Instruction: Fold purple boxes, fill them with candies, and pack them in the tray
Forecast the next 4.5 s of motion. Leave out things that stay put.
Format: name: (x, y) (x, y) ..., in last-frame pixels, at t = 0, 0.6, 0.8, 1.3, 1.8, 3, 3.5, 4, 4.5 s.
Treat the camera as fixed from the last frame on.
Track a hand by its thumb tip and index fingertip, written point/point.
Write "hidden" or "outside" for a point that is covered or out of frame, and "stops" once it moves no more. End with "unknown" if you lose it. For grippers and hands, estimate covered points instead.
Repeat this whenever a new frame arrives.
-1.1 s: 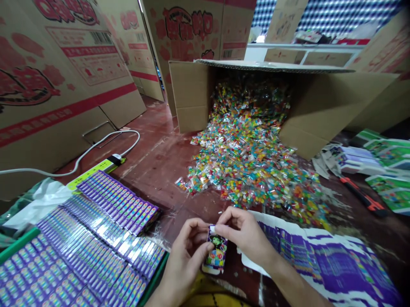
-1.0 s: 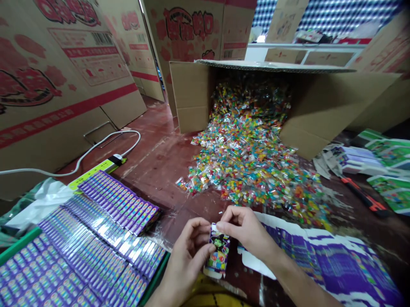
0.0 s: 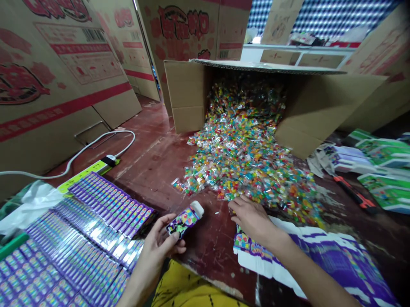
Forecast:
small purple candy box: (184, 221) (207, 231) (206, 230) (205, 231) (206, 233) (205, 241) (196, 242) (146, 227) (145, 226)
clear packet of colorful candies: hidden (214, 201) (211, 206) (209, 213) hidden hidden hidden hidden hidden
left hand: (182, 230)/(174, 216) (210, 240)/(212, 228) (210, 239)/(213, 227) (213, 236)/(212, 227) (208, 241)/(202, 217) (208, 246)/(203, 219) (201, 240)/(194, 219) (152, 230)/(148, 226) (180, 235)/(167, 226)
right hand: (235, 214)/(232, 214) (223, 197)/(222, 200) (218, 202)/(218, 207) (218, 206)/(218, 211) (220, 224)/(215, 215) (211, 218)/(216, 226) (209, 253)/(202, 220) (214, 241)/(207, 211) (255, 210)/(247, 206)

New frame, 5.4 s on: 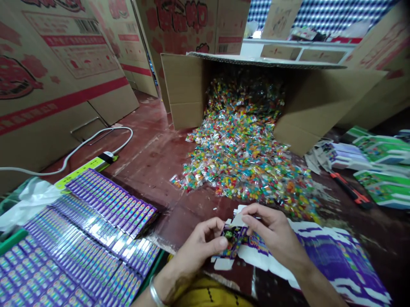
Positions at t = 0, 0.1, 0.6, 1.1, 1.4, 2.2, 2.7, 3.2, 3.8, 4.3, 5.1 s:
small purple candy box: (232, 240) (226, 245) (219, 244) (211, 234) (212, 231) (212, 243) (210, 246) (205, 240) (191, 222) (200, 218) (208, 230)
left hand: (231, 242)/(230, 238) (222, 246)/(233, 240) (218, 276)/(233, 238) (213, 230)/(212, 229) (208, 230)/(198, 207) (208, 236)/(200, 225) (208, 241)/(202, 226) (201, 230)/(199, 219) (192, 231)/(191, 218) (198, 226)/(202, 217) (205, 238)/(201, 216)
right hand: (243, 216)/(241, 221) (238, 217)/(236, 222) (230, 256)/(221, 247) (217, 231)/(219, 241) (218, 225)/(219, 207) (219, 223)/(219, 219) (210, 221)/(216, 226) (206, 263)/(202, 215) (222, 198)/(218, 195) (225, 187)/(226, 192) (216, 224)/(210, 216)

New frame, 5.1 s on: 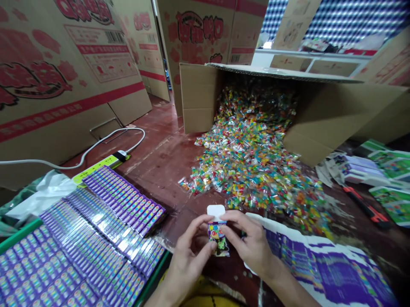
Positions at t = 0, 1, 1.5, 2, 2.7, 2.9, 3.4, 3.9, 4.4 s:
small purple candy box: (218, 235) (219, 241) (212, 236) (168, 219) (163, 218) (161, 224) stops
small purple candy box: hidden hidden hidden hidden (248, 237) (248, 237) (248, 238) (236, 251) (230, 258)
left hand: (214, 243)/(210, 219) (212, 244)/(211, 220) (211, 235)/(205, 215) (162, 228)/(160, 221) (160, 224)/(157, 223) (213, 247)/(206, 240) (240, 254)/(234, 240) (236, 262)/(241, 240) (238, 285)/(244, 260)
right hand: (226, 229)/(221, 221) (219, 218)/(223, 228) (217, 252)/(210, 217) (236, 230)/(235, 202) (265, 220)/(256, 210) (260, 217)/(255, 215) (257, 220)/(251, 217) (256, 228)/(249, 220) (250, 282)/(244, 279)

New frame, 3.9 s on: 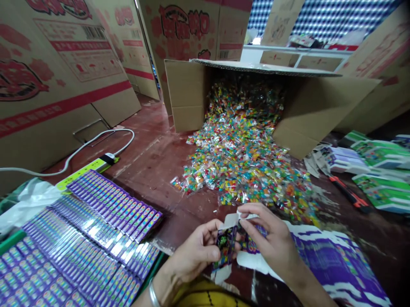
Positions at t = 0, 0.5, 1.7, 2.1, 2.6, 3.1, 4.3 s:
small purple candy box: (225, 246) (220, 254) (213, 244) (211, 244) (210, 247) (207, 252) (214, 227)
left hand: (224, 258)/(231, 235) (226, 280)/(234, 254) (210, 237)/(202, 225) (210, 241)/(200, 229) (207, 239)/(206, 225) (205, 239)/(197, 232) (213, 238)/(216, 223)
right hand: (245, 222)/(238, 215) (240, 275)/(234, 273) (223, 222)/(222, 221) (209, 227)/(215, 224) (213, 226)/(214, 232) (219, 262)/(211, 215) (227, 214)/(218, 200)

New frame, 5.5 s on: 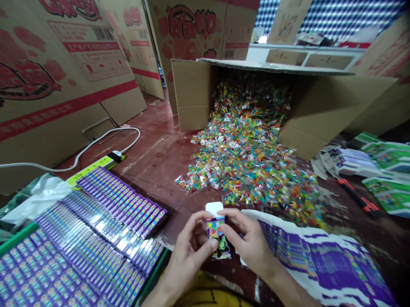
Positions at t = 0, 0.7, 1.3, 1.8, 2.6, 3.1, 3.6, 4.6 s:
small purple candy box: (217, 234) (215, 235) (209, 234) (182, 230) (161, 227) stops
small purple candy box: hidden hidden hidden hidden (244, 234) (244, 232) (233, 250) (216, 231)
left hand: (217, 241)/(213, 220) (214, 236)/(205, 222) (207, 233)/(203, 216) (181, 241)/(180, 234) (237, 257)/(229, 237) (240, 253)/(232, 233) (228, 253)/(234, 244) (214, 234)/(216, 228)
right hand: (222, 226)/(218, 216) (213, 222)/(218, 219) (213, 266)/(208, 214) (214, 253)/(209, 207) (255, 212)/(249, 213) (249, 212)/(243, 209) (246, 218)/(245, 226) (221, 240)/(219, 239)

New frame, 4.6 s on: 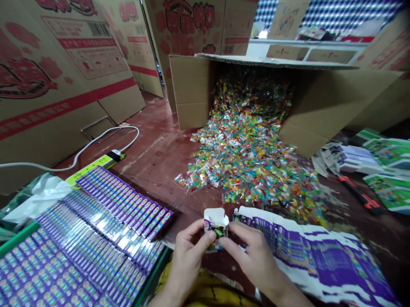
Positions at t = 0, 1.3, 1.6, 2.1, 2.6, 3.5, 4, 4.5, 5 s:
small purple candy box: (217, 229) (212, 244) (215, 246) (210, 245) (200, 225) (220, 221) (212, 217) (219, 235) (218, 235)
clear packet of colorful candies: hidden hidden hidden hidden (226, 199) (217, 201) hidden hidden hidden
left hand: (215, 232)/(217, 226) (210, 237)/(203, 225) (212, 241)/(207, 219) (205, 232)/(198, 227) (201, 235)/(202, 222) (218, 226)/(216, 225) (212, 225)/(202, 208) (218, 234)/(209, 218) (214, 239)/(210, 216)
right hand: (222, 238)/(220, 237) (214, 226)/(219, 225) (214, 221)/(221, 226) (213, 266)/(199, 225) (227, 204)/(225, 200) (224, 196)/(221, 201) (227, 214)/(219, 201) (224, 218)/(225, 214) (219, 217)/(222, 219)

